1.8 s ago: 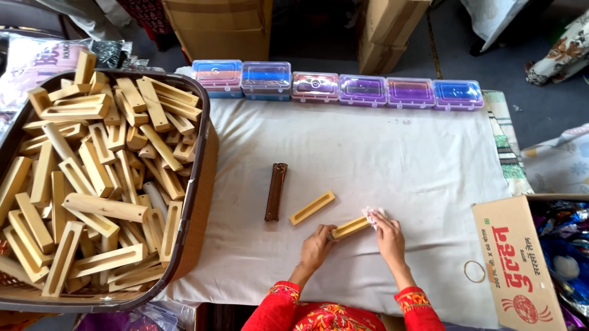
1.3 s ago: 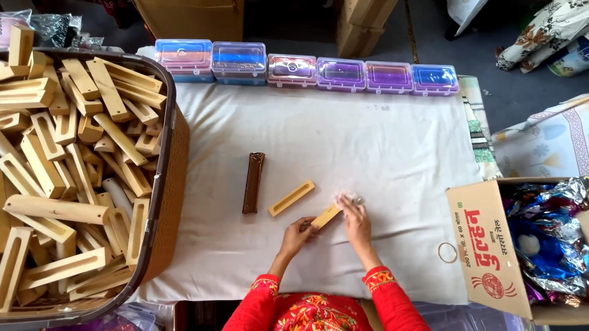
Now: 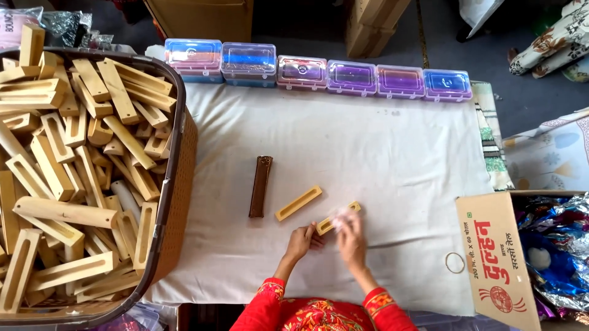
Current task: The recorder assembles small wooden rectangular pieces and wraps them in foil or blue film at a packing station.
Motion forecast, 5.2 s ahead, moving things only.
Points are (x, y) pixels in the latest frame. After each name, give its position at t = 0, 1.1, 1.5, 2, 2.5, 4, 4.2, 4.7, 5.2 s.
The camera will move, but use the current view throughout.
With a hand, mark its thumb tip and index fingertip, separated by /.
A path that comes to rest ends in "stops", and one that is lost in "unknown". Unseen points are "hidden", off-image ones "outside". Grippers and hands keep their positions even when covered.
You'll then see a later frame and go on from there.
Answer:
slotted wooden block: (337, 219) (343, 220) (402, 203) stops
slotted wooden block: (299, 202) (299, 202) (301, 200) (335, 216) (340, 219) (343, 218) (335, 224) stops
small pale pink cloth: (342, 217) (356, 223) (405, 226) (391, 226) (342, 225) (324, 222) (351, 209) (355, 214) (350, 218)
left hand: (313, 220)/(320, 236) (311, 219)/(320, 232) (288, 217)/(283, 205) (322, 229)/(315, 212) (317, 227)/(316, 219) (320, 237)/(317, 225) stops
right hand: (341, 230)/(338, 216) (359, 230)/(354, 220) (400, 227)/(411, 220) (388, 241)/(385, 226) (346, 234)/(339, 219) (329, 237)/(318, 225) (357, 223)/(351, 206) (357, 228)/(350, 217) (353, 225)/(349, 216)

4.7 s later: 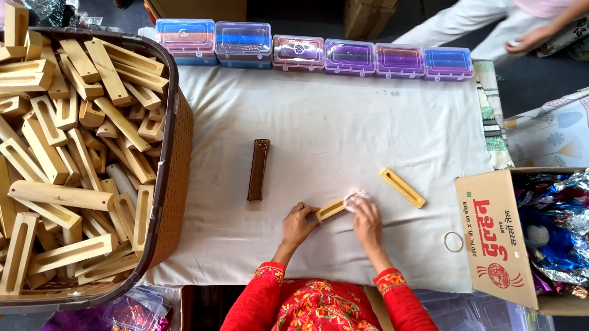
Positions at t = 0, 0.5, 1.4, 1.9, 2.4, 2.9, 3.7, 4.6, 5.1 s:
slotted wooden block: (335, 208) (337, 207) (344, 203) (341, 199) (340, 199) (340, 198) (340, 192) (334, 200) (339, 199)
small pale pink cloth: (355, 199) (350, 202) (326, 211) (325, 208) (329, 206) (357, 197) (327, 203) (353, 186) (362, 183)
left hand: (321, 223)/(317, 210) (320, 223)/(317, 209) (318, 218)/(317, 208) (315, 211)/(320, 212) (322, 221)/(318, 206) (327, 220)/(319, 207) (316, 208)/(320, 209) (318, 219)/(314, 206) (321, 219)/(315, 207)
right hand: (357, 212)/(350, 202) (353, 209)/(349, 200) (332, 226)/(319, 212) (326, 221)/(324, 205) (333, 219)/(326, 204) (361, 197)/(359, 186) (334, 222)/(321, 207) (351, 201)/(347, 183) (366, 195)/(361, 176)

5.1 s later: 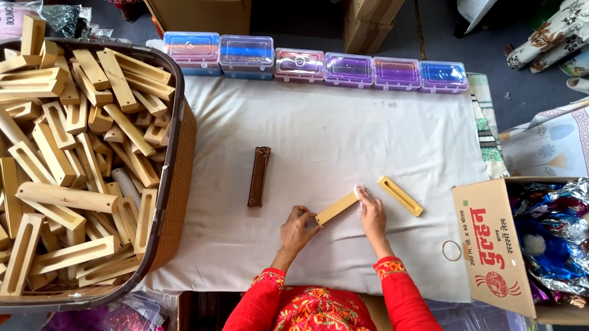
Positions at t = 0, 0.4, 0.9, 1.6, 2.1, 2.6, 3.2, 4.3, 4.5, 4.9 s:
small pale pink cloth: (360, 193) (337, 202) (352, 200) (322, 213) (368, 210) (316, 220) (322, 222) (356, 204) (318, 217) (355, 203)
left hand: (320, 228)/(314, 215) (323, 227)/(316, 216) (313, 221)/(310, 211) (312, 222)/(308, 201) (318, 224)/(314, 218) (314, 227)/(302, 199) (315, 227)/(304, 201) (314, 225)/(308, 211) stops
right hand: (364, 205)/(359, 186) (343, 217)/(337, 202) (355, 216)/(351, 200) (325, 228)/(315, 216) (373, 213)/(374, 199) (319, 225)/(316, 218) (324, 225)/(322, 217) (361, 217)/(359, 203) (327, 229)/(313, 215) (360, 216)/(354, 200)

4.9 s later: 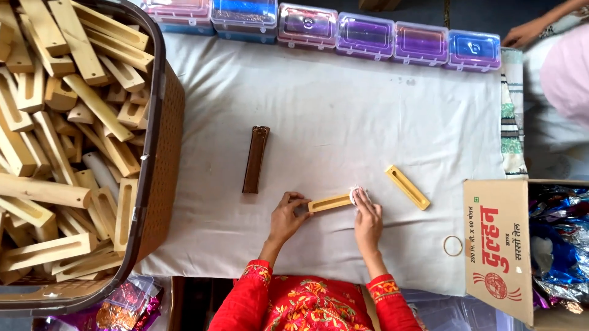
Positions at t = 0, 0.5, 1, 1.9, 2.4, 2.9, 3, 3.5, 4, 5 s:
slotted wooden block: (408, 187) (408, 187) (408, 187) (408, 187) (408, 187) (408, 187) (408, 187) (408, 187) (408, 187) (345, 213)
small pale pink cloth: (356, 194) (358, 193) (354, 197) (330, 205) (332, 202) (355, 200) (358, 202) (310, 214) (396, 205) (472, 219)
left hand: (311, 215)/(308, 200) (314, 214)/(310, 202) (309, 211)/(304, 195) (311, 217)/(306, 197) (307, 212)/(303, 202) (310, 213)/(306, 205) (309, 213)/(306, 206) (310, 216)/(305, 190) (309, 221)/(303, 191) (320, 214)/(320, 191)
right hand: (360, 208)/(355, 191) (362, 206)/(356, 188) (354, 211)/(347, 193) (333, 218)/(324, 203) (334, 213)/(333, 196) (358, 205)/(355, 189) (362, 204)/(362, 189) (315, 215)/(314, 207) (386, 212)/(387, 204) (355, 208)/(348, 205)

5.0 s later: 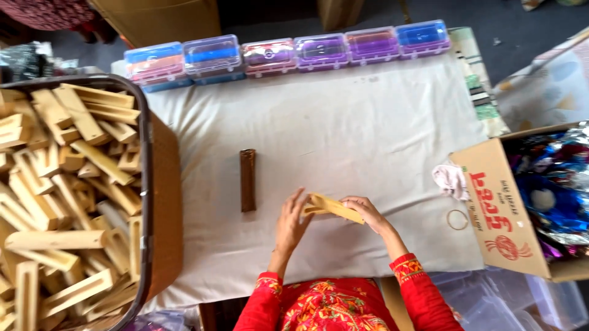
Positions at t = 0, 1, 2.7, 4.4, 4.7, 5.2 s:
slotted wooden block: (338, 208) (321, 202) (311, 208) stops
silver and blue foil sheets: hidden hidden hidden (525, 201) (540, 206) outside
right hand: (346, 201)/(340, 200) (337, 210)/(333, 195) (548, 210)/(555, 205) (531, 195)/(531, 196) (570, 196)/(568, 199) (566, 182)/(564, 182)

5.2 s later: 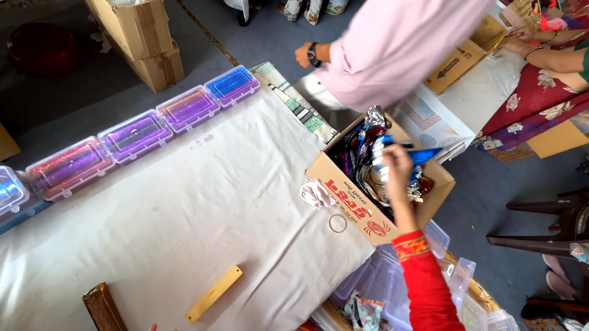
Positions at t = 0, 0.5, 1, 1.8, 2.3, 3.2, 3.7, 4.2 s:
silver and blue foil sheets: (403, 158) (280, 270) (268, 263) (242, 287) (262, 269) (228, 274) (215, 276) (222, 275)
right hand: (381, 156)/(380, 156) (244, 305)/(248, 302) (250, 266)/(251, 264) (276, 273)/(272, 264) (260, 261)/(253, 250) (392, 220)/(391, 211) (382, 215)/(378, 210) (388, 207)/(395, 211)

